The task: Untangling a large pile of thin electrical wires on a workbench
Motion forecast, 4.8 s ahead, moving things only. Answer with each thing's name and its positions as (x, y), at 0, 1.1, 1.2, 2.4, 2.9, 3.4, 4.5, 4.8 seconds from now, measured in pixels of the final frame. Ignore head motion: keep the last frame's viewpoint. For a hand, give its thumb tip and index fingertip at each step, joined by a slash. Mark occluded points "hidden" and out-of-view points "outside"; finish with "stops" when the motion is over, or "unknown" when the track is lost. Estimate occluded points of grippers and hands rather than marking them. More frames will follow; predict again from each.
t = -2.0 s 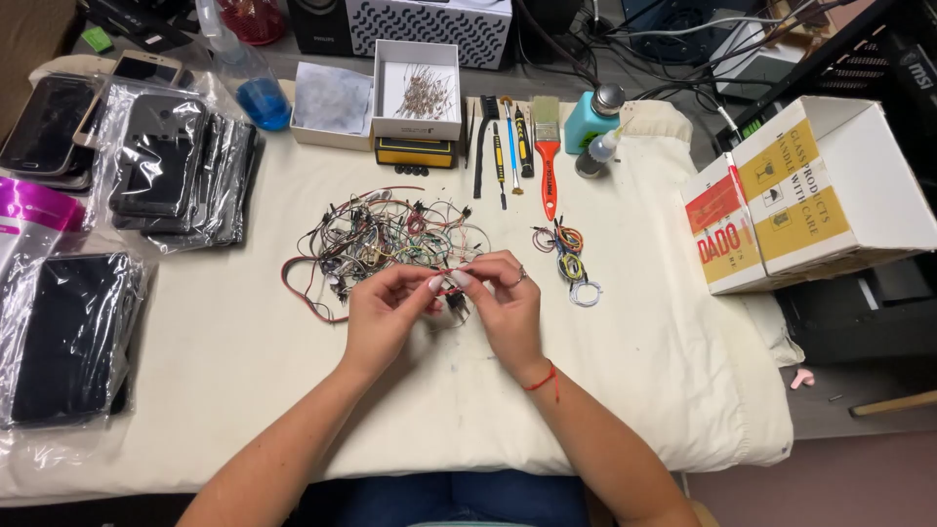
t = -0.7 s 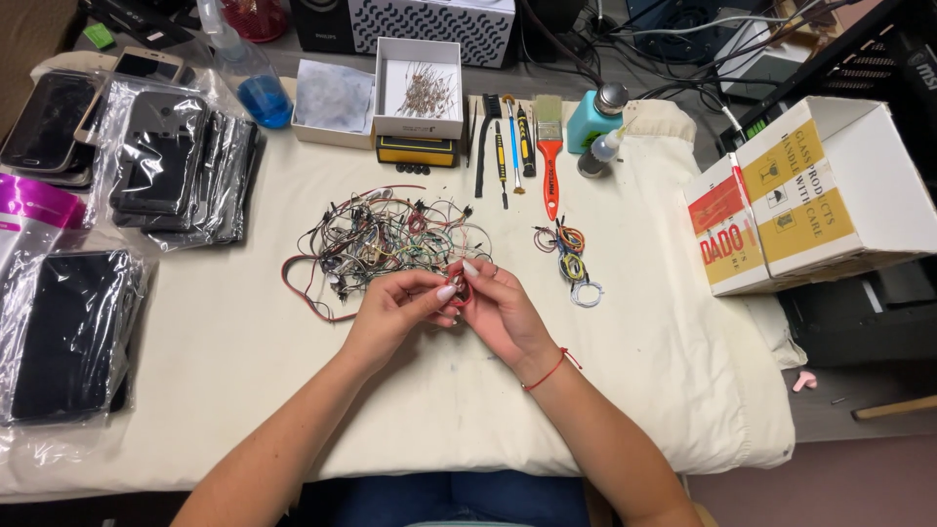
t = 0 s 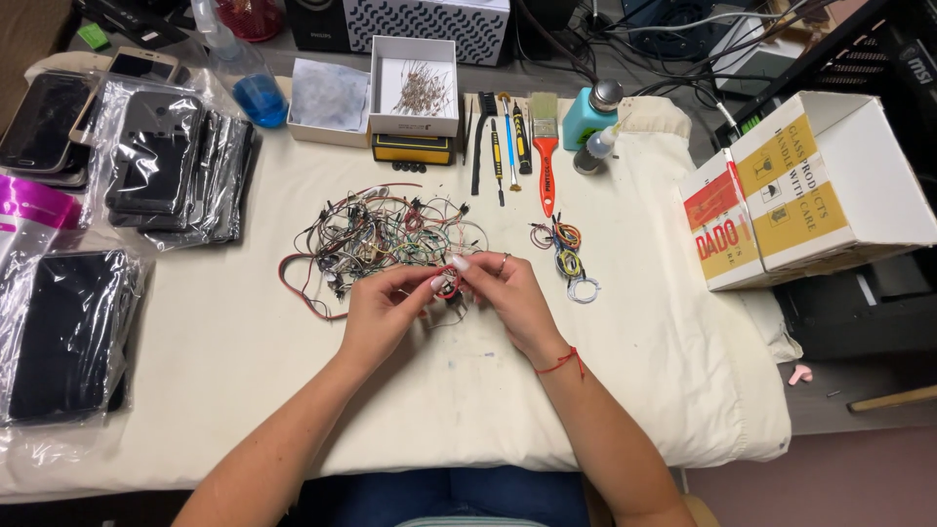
small red and black wire coil: (447, 284) (564, 232) (564, 232) stops
thin yellow wire: hidden hidden hidden hidden hidden (384, 262) (291, 249) (282, 249)
left hand: (441, 284)/(441, 269) (413, 263)/(417, 264) (396, 259)/(400, 254) (397, 268)/(404, 265) (392, 250)/(402, 250) (383, 237)/(389, 237) (231, 225)/(245, 225) (200, 229)/(214, 228)
right hand: (457, 264)/(452, 264) (568, 226)/(571, 224) (572, 230)/(574, 227) (429, 279)/(421, 255) (429, 276)/(428, 262) (410, 270)/(414, 266) stops

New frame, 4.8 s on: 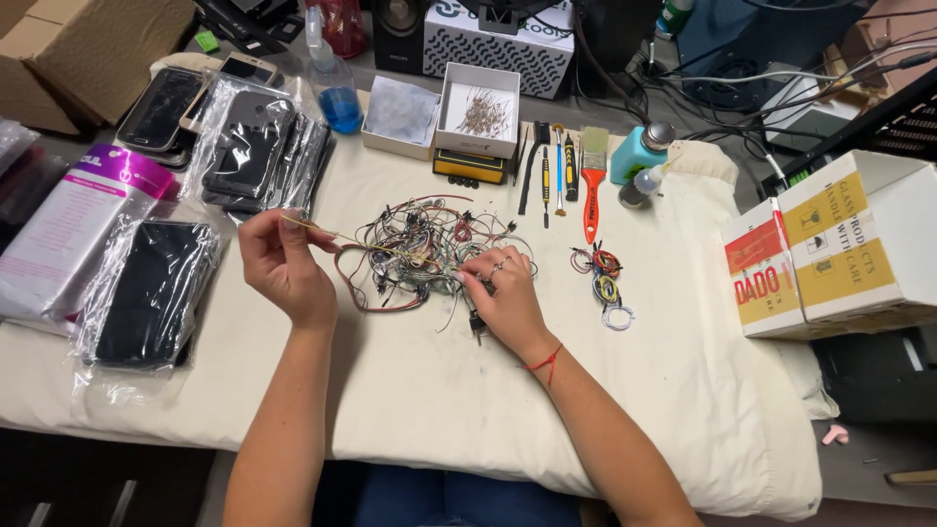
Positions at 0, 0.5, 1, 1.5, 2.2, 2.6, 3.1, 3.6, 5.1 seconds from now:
thin yellow wire: (348, 242) (400, 254) (440, 308) (449, 280) (519, 237) (524, 278) (483, 278) (484, 269) (472, 282)
left hand: (284, 214)/(295, 215) (390, 224)/(386, 227) (444, 266)/(451, 259) (400, 247)/(413, 232) (442, 276)/(454, 285) (461, 289)/(468, 295) (466, 297)/(471, 303) (469, 267)/(477, 263) (468, 257)/(473, 253)
right hand: (460, 275)/(458, 272) (469, 264)/(471, 258) (483, 254)/(484, 251) (548, 234)/(545, 233) (577, 231)/(574, 234) (541, 308)/(549, 319) (498, 281)/(484, 261) (492, 274)/(490, 264) (480, 300)/(473, 294)

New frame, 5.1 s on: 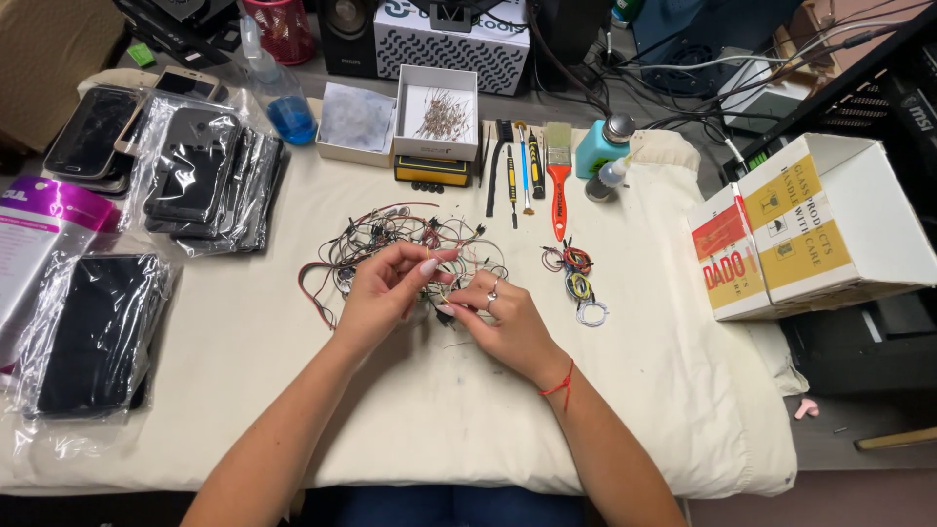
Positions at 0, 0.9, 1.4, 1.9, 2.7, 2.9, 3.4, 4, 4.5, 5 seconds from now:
thin yellow wire: (442, 288) (468, 289) (470, 298) (472, 304) (472, 309) (471, 307) (470, 303) (465, 275) (446, 275) (465, 284)
left hand: (436, 263)/(441, 259) (454, 290)/(468, 281) (454, 293)/(463, 283) (454, 292)/(463, 283) (458, 302)/(465, 284) (458, 304)/(466, 291) (455, 300)/(464, 291) (433, 285)/(449, 277) (441, 281)/(448, 257) (451, 289)/(461, 273)
right hand: (451, 306)/(444, 300) (471, 279)/(471, 276) (468, 279)/(467, 274) (462, 282)/(463, 273) (459, 283)/(465, 275) (463, 290)/(468, 283) (465, 288)/(471, 281) (486, 266)/(488, 263) (440, 312)/(441, 304) (479, 290)/(475, 290)

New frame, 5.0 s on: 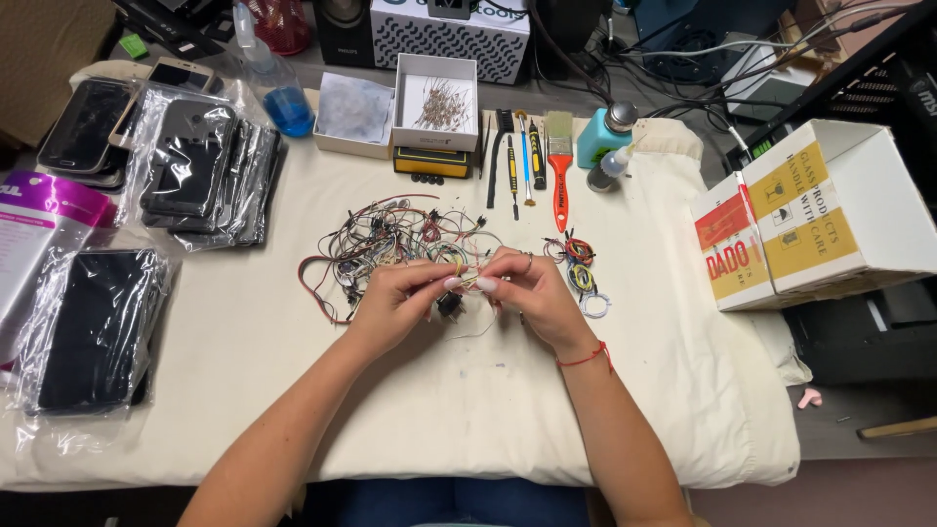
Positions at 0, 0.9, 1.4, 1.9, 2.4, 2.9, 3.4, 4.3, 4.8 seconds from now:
thin yellow wire: (466, 277) (483, 296) (452, 262) (445, 259) (447, 257) (456, 263) (455, 273) stops
left hand: (452, 281)/(462, 266) (468, 311)/(482, 312) (427, 262)/(444, 267) (426, 255)/(441, 261) (428, 249)/(435, 248) (441, 264)/(453, 261) (447, 269)/(456, 257) (448, 279)/(452, 268) (445, 296)/(450, 284)
right hand: (480, 282)/(476, 282) (508, 245)/(502, 249) (481, 269)/(483, 263) (454, 299)/(463, 276) (465, 280)/(462, 272) (479, 262)/(476, 256) (463, 283)/(458, 279) (461, 282)/(455, 283) (456, 298)/(454, 302)

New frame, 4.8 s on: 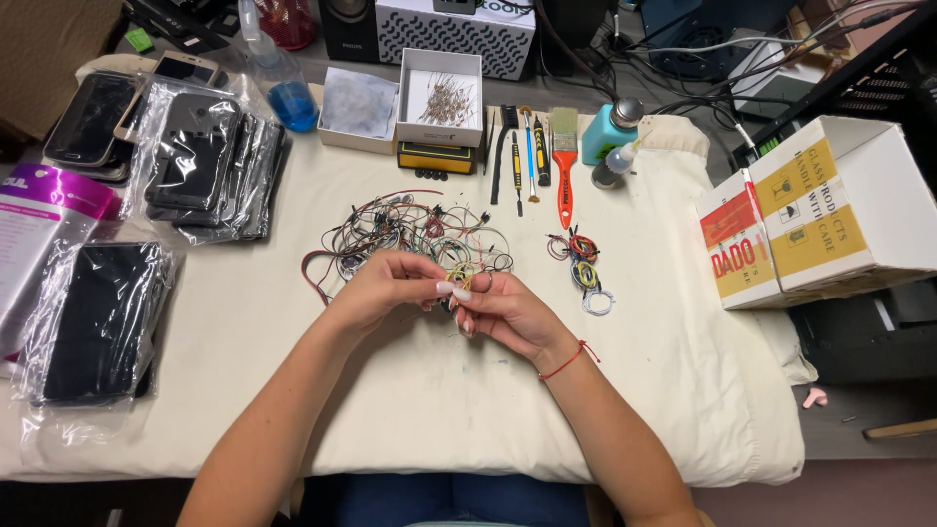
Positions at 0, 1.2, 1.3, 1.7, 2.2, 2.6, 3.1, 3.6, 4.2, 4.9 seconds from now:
thin yellow wire: (460, 275) (454, 270) (455, 270) (452, 254) (458, 260) (458, 265) (453, 267) (461, 273) (463, 275) (451, 269)
left hand: (447, 292)/(452, 280) (438, 259)/(437, 250) (441, 260)/(440, 250) (435, 253)/(435, 237) (449, 267)/(450, 252) (452, 271)/(451, 260) (452, 271)/(446, 258) (454, 276)/(448, 264) (450, 279)/(459, 267) (441, 262)/(441, 249)
right hand: (458, 294)/(456, 298) (474, 302)/(477, 269) (481, 302)/(485, 270) (476, 278)/(476, 249) (475, 263)/(478, 254) (466, 278)/(471, 262) (459, 280)/(453, 270) (457, 283)/(457, 279) (459, 288)/(461, 280) (459, 309)/(465, 275)

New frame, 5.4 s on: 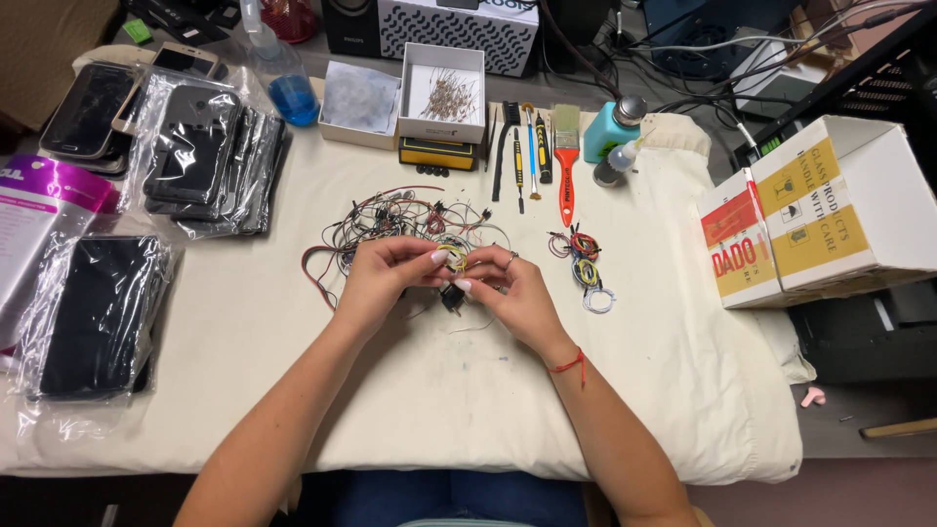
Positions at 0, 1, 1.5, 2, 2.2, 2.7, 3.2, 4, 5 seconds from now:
left hand: (444, 256)/(445, 248) (442, 257)/(439, 244) (441, 262)/(439, 254) (453, 273)/(458, 248) (451, 273)/(450, 254) (447, 266)/(439, 253) (453, 273)/(446, 260) (459, 284)/(449, 270) (458, 277)/(458, 251)
right hand: (460, 287)/(460, 261) (467, 295)/(465, 264) (469, 292)/(462, 262) (489, 270)/(484, 240) (484, 277)/(484, 247) (463, 281)/(465, 255) (470, 265)/(467, 257) (463, 276)/(456, 256) (474, 263)/(468, 273)

